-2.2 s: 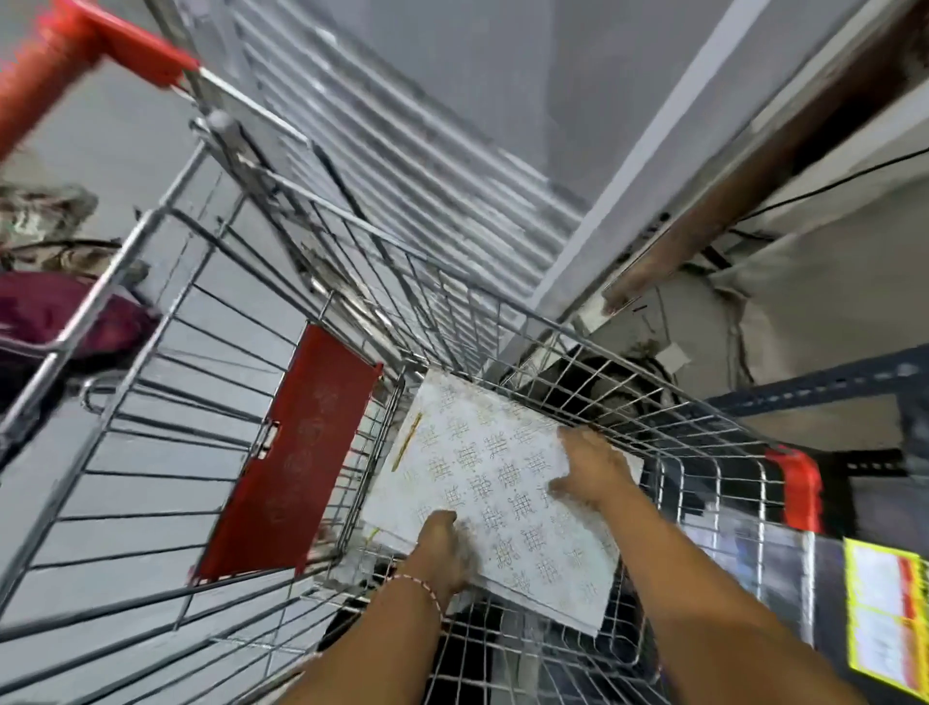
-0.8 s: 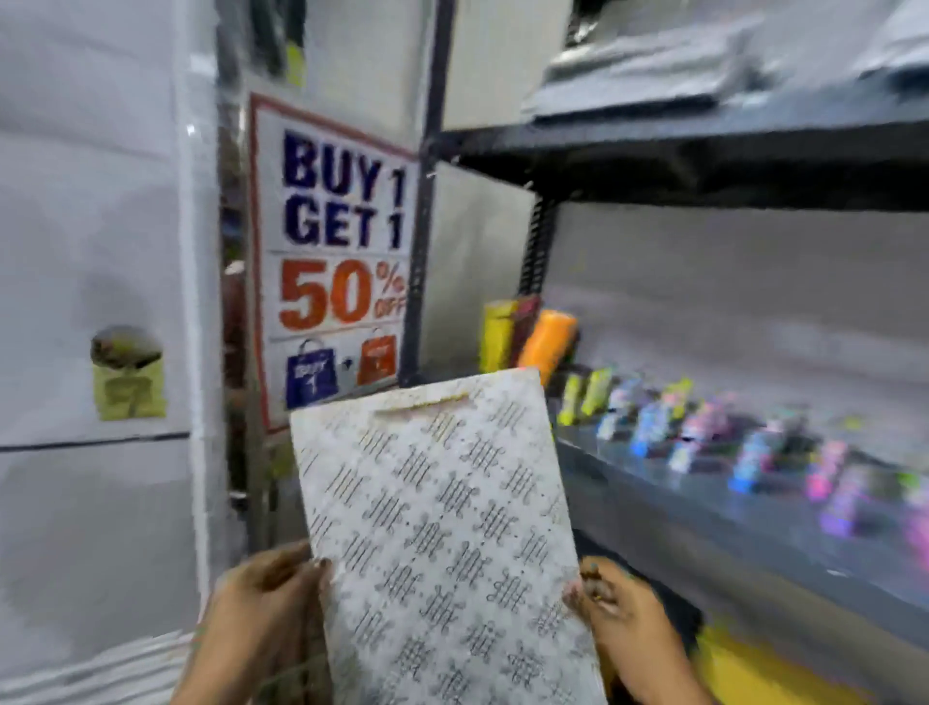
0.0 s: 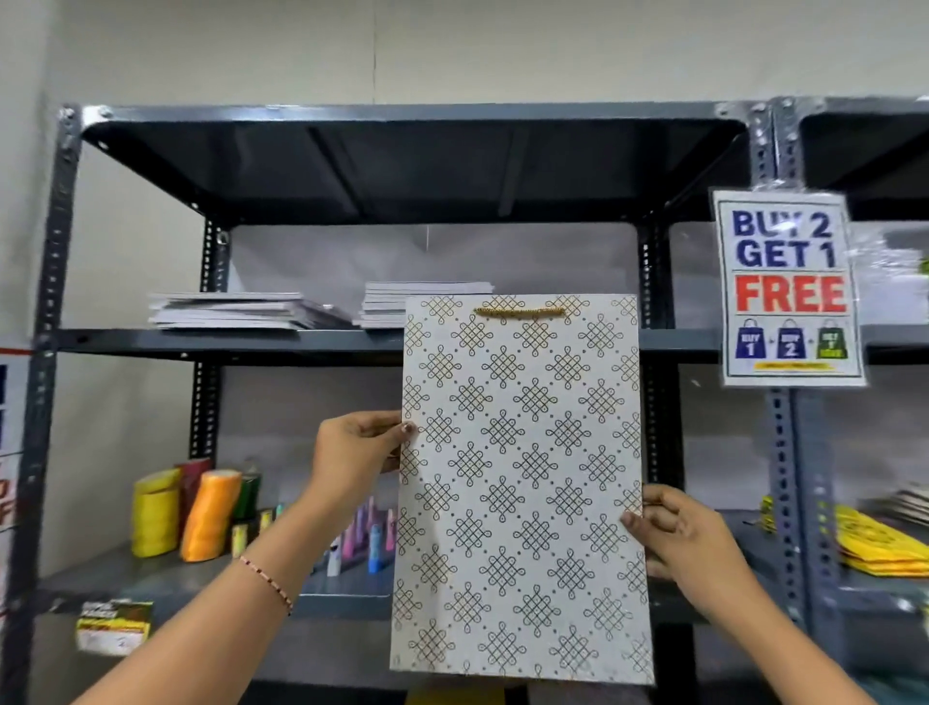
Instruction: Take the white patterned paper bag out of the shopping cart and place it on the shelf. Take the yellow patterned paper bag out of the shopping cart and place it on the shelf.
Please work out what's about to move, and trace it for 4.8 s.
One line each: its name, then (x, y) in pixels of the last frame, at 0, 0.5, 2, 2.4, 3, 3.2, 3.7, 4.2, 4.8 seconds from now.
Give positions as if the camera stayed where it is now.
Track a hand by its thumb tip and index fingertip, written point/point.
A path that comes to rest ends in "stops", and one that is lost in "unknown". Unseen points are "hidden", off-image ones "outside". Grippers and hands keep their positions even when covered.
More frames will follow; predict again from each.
white patterned paper bag: (523, 487) (548, 564) outside outside outside outside stops
left hand: (414, 429)/(413, 421) (431, 512)/(430, 500) outside outside outside outside outside outside outside
right hand: (619, 518)/(618, 503) (636, 605)/(637, 585) outside outside outside outside outside outside outside

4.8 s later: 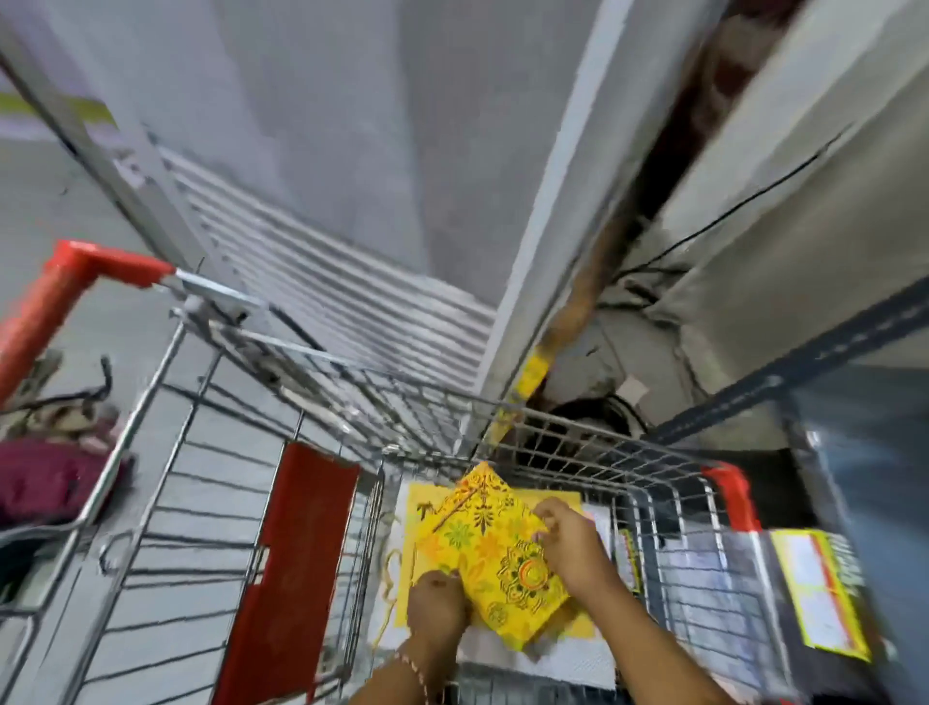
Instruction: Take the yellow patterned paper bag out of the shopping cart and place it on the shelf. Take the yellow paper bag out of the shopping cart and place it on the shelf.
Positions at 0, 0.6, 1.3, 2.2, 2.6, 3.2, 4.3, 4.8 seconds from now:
yellow floral patterned paper bag: (493, 555) hidden hidden outside outside outside hidden outside
plain yellow paper bag: (427, 531) (427, 531) (427, 531) (427, 531) (427, 531) (427, 531) (489, 551) (520, 562)

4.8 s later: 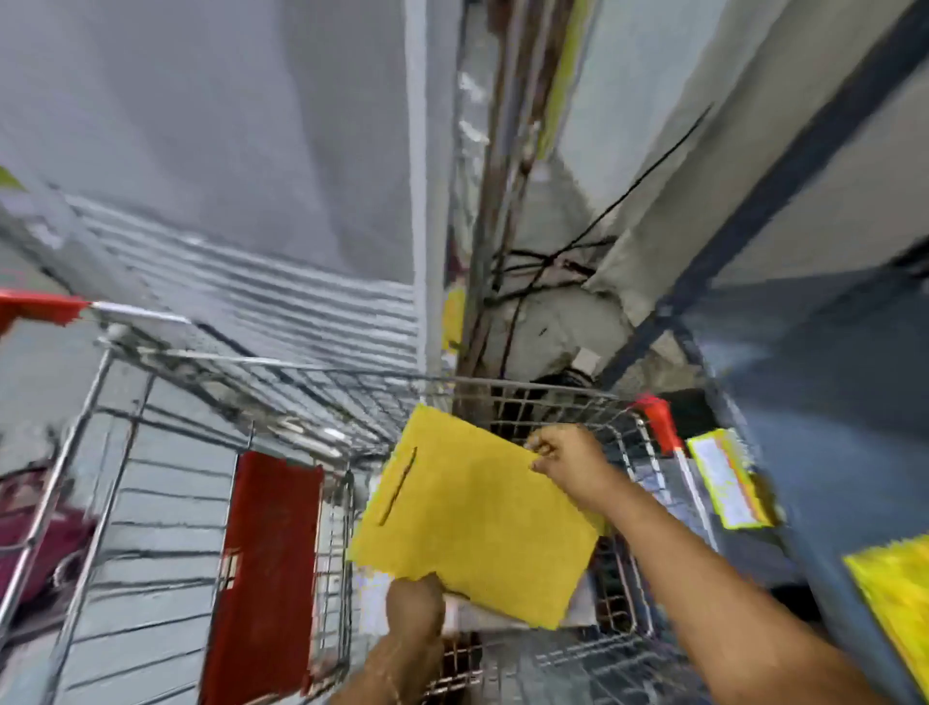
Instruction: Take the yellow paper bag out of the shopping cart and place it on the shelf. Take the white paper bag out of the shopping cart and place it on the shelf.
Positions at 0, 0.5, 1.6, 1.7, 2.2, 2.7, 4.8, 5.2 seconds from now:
plain yellow paper bag: (479, 516) hidden hidden hidden outside outside hidden hidden
white finely dotted paper bag: (479, 616) (479, 616) (479, 616) (479, 616) (479, 616) hidden (473, 548) (452, 536)

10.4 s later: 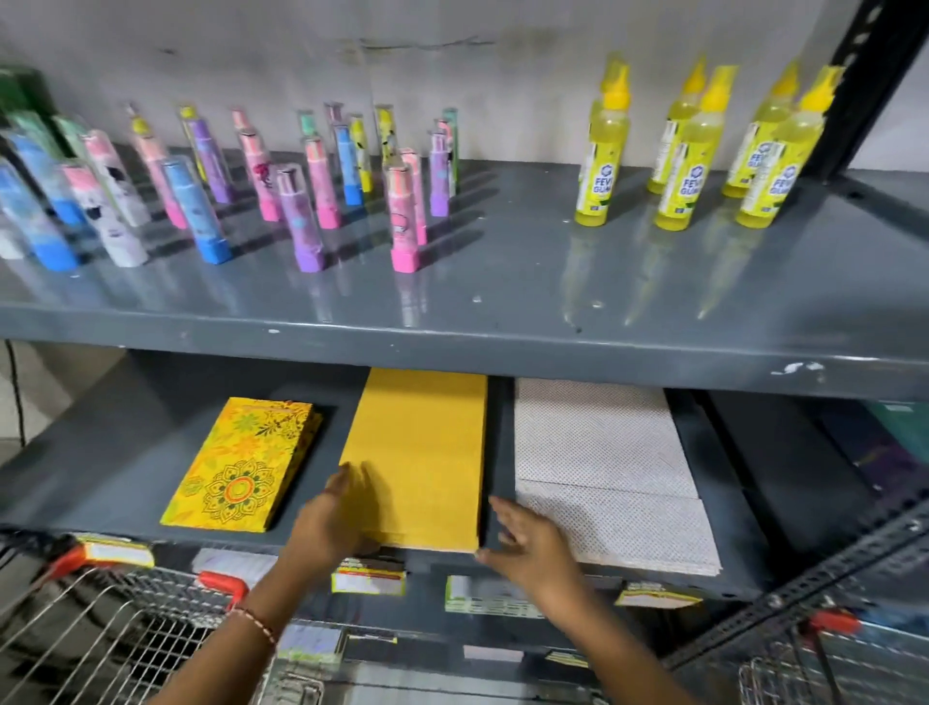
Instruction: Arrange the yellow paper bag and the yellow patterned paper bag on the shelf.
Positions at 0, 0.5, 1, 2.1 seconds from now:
plain yellow paper bag: (417, 458) (414, 460) (416, 454) (393, 459)
left hand: (366, 530)/(360, 488) (341, 552)/(324, 501) (332, 564)/(329, 502) (167, 537)/(201, 477)
right hand: (476, 562)/(491, 496) (452, 556)/(466, 499) (451, 561)/(463, 512) (238, 531)/(265, 480)

